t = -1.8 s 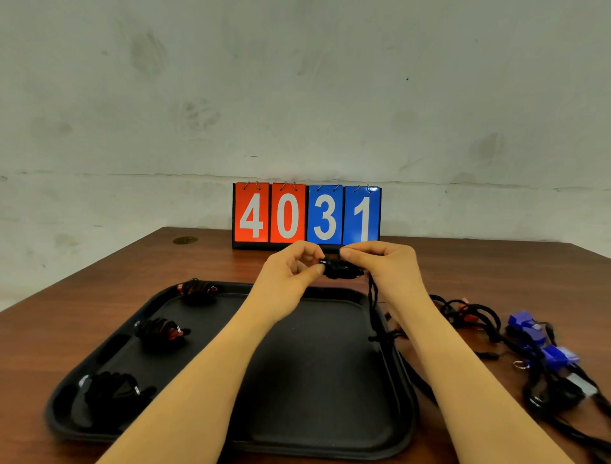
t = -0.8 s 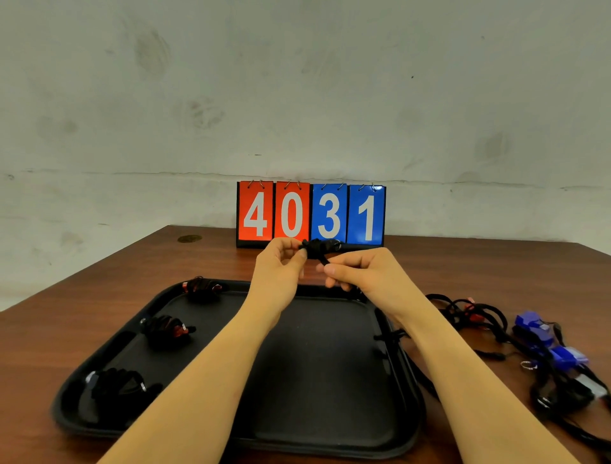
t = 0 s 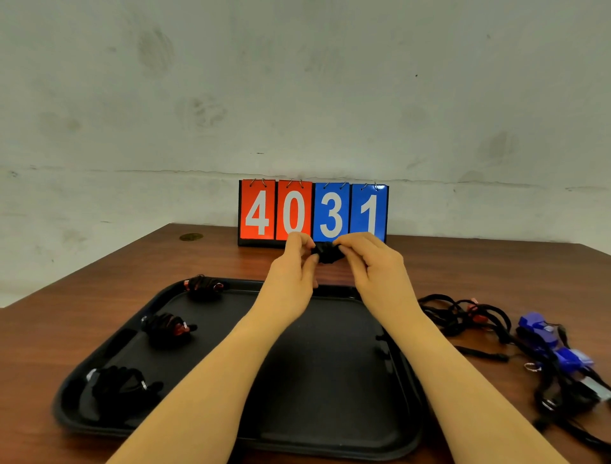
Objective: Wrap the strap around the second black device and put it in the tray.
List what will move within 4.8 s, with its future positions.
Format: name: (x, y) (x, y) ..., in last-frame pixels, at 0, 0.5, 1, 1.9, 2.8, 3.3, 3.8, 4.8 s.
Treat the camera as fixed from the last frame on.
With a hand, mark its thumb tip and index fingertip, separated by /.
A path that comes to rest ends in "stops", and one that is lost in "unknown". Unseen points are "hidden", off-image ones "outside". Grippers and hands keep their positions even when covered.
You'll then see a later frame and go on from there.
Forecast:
black whistle with black strap: (327, 253) (333, 255) (349, 259) (329, 211) (328, 236) (327, 236) (323, 239) (322, 248)
left hand: (316, 253)/(314, 244) (322, 256)/(323, 246) (329, 260)/(337, 245) (310, 209)/(320, 206) (314, 238)/(323, 221) (321, 236)/(321, 221) (325, 244)/(328, 220) (329, 251)/(331, 231)
right hand: (341, 248)/(337, 239) (344, 247)/(341, 238) (357, 240)/(357, 237) (337, 224)/(332, 230) (337, 245)/(338, 243) (337, 239)/(336, 239) (337, 239)/(336, 241) (332, 244)/(339, 241)

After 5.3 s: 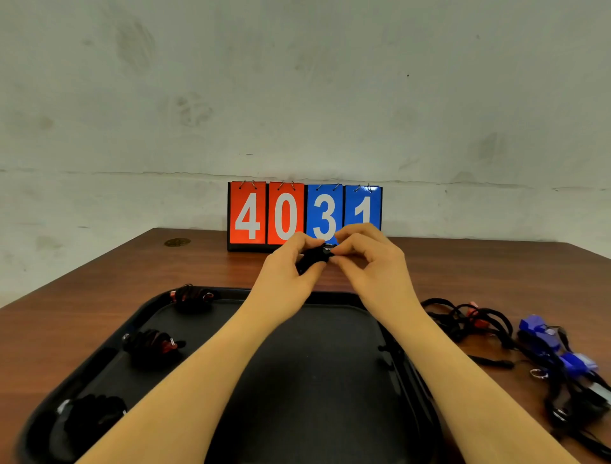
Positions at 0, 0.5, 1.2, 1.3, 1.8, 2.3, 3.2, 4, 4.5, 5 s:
black whistle with black strap: (315, 255) (313, 254) (307, 257) (307, 257) (314, 264) (306, 256) (306, 257) (313, 257) (286, 258) (280, 292)
left hand: (326, 258)/(326, 242) (319, 251)/(322, 243) (322, 250)/(325, 248) (321, 249)/(322, 248) (328, 259)/(336, 254) (319, 247)/(322, 240) (321, 249)/(317, 236) (326, 258)/(318, 239) (299, 263)/(298, 242) (280, 292)/(282, 270)
right hand: (334, 257)/(332, 254) (329, 257)/(326, 253) (326, 258)/(327, 252) (325, 258)/(328, 252) (331, 265)/(334, 261) (326, 257)/(326, 254) (323, 257)/(325, 253) (332, 258)/(335, 257) (313, 262)/(305, 257) (306, 294)/(298, 289)

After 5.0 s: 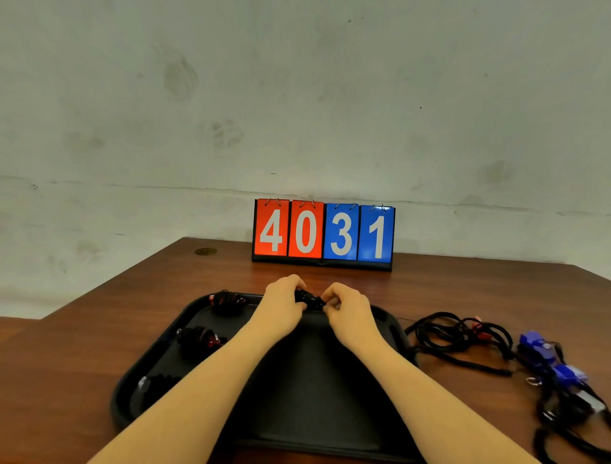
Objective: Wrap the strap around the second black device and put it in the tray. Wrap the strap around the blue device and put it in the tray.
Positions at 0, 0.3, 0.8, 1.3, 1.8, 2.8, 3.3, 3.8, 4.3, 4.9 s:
black whistle with black strap: (308, 299) (302, 308) (308, 314) stops
blue whistle with black strap: (568, 375) (568, 375) (568, 375) (568, 375) (568, 375) (437, 365) (385, 341) hidden hidden (335, 274)
left hand: (305, 300)/(306, 281) (296, 306)/(296, 290) (303, 300)/(300, 275) (382, 327)/(383, 318) (439, 355)/(433, 332) (423, 309)/(407, 273) (397, 296)/(398, 299) (361, 262)/(359, 263) (348, 266)/(340, 263) (336, 280)/(337, 253)
right hand: (327, 303)/(320, 298) (326, 313)/(311, 302) (328, 306)/(319, 297) (426, 333)/(411, 334) (465, 349)/(457, 347) (446, 269)/(441, 270) (459, 246)/(449, 245) (393, 278)/(395, 273) (375, 257)/(363, 265) (392, 260)/(382, 265)

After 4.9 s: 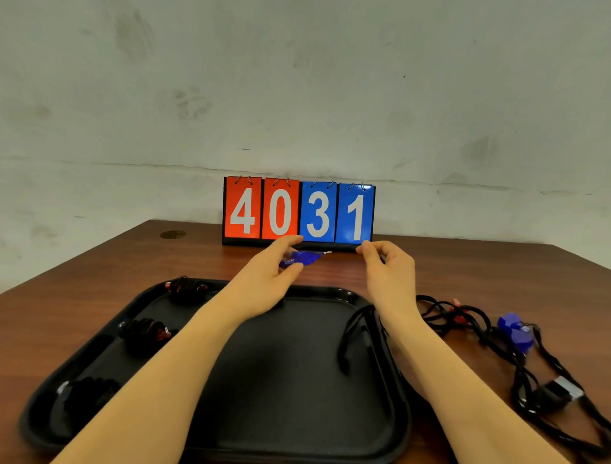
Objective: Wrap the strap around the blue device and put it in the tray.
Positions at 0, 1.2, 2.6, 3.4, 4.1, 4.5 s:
blue whistle with black strap: (305, 257) (311, 255) (335, 260) (313, 257) (333, 279) (340, 276)
left hand: (304, 263)/(307, 234) (300, 258)/(296, 249) (312, 270)/(317, 254) (295, 259)/(296, 252) (314, 276)/(321, 269) (318, 279)/(325, 269)
right hand: (367, 240)/(356, 246) (303, 281)/(296, 275) (330, 265)/(324, 261) (312, 267)/(304, 277) (331, 257)/(325, 255) (334, 264)/(329, 263)

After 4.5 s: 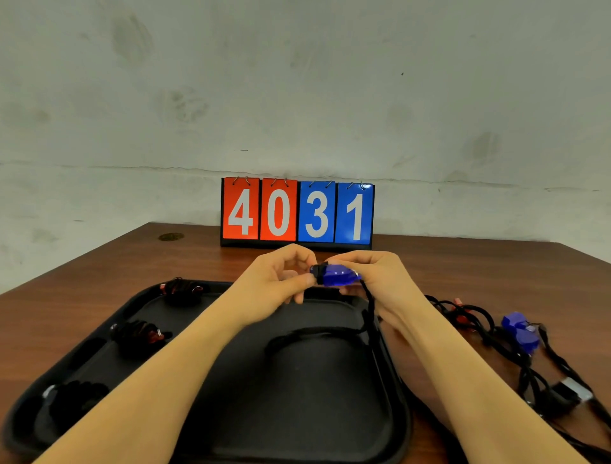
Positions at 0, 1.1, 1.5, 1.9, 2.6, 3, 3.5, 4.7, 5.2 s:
blue whistle with black strap: (336, 275) (305, 256) (323, 268) (332, 280) (313, 247) (307, 254) (311, 262) (320, 252) (299, 257)
left hand: (314, 278)/(321, 268) (292, 258)/(296, 248) (304, 266)/(310, 256) (310, 276)/(319, 265) (296, 253)/(298, 245) (288, 257)/(290, 248) (297, 262)/(301, 251) (304, 260)/(306, 253) (283, 260)/(283, 254)
right hand: (331, 263)/(326, 262) (320, 259)/(315, 253) (329, 252)/(325, 245) (335, 252)/(331, 248) (312, 270)/(307, 272) (311, 266)/(306, 264) (322, 260)/(320, 253) (324, 267)/(319, 265) (308, 275)/(302, 276)

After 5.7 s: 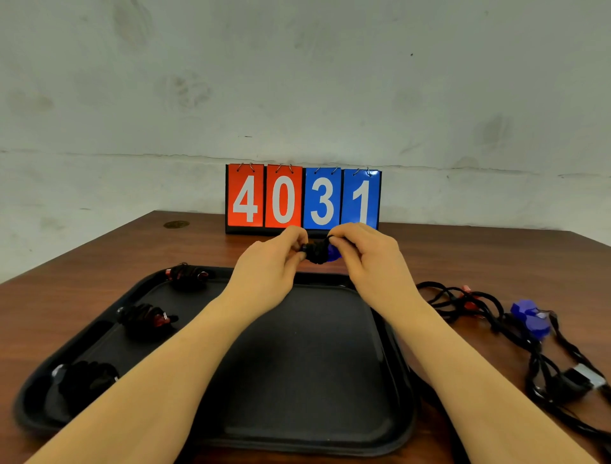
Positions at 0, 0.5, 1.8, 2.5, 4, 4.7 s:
blue whistle with black strap: (321, 251) (335, 255) (325, 243) (319, 247) (320, 248) (313, 250)
left hand: (304, 251)/(307, 239) (311, 255)/(321, 243) (321, 241)/(307, 221) (322, 257)/(324, 232) (324, 256)/(327, 232) (322, 256)/(319, 235)
right hand: (332, 237)/(327, 233) (345, 235)/(340, 229) (332, 247)/(327, 236) (332, 248)/(329, 244) (338, 245)/(331, 241) (330, 242)/(326, 223)

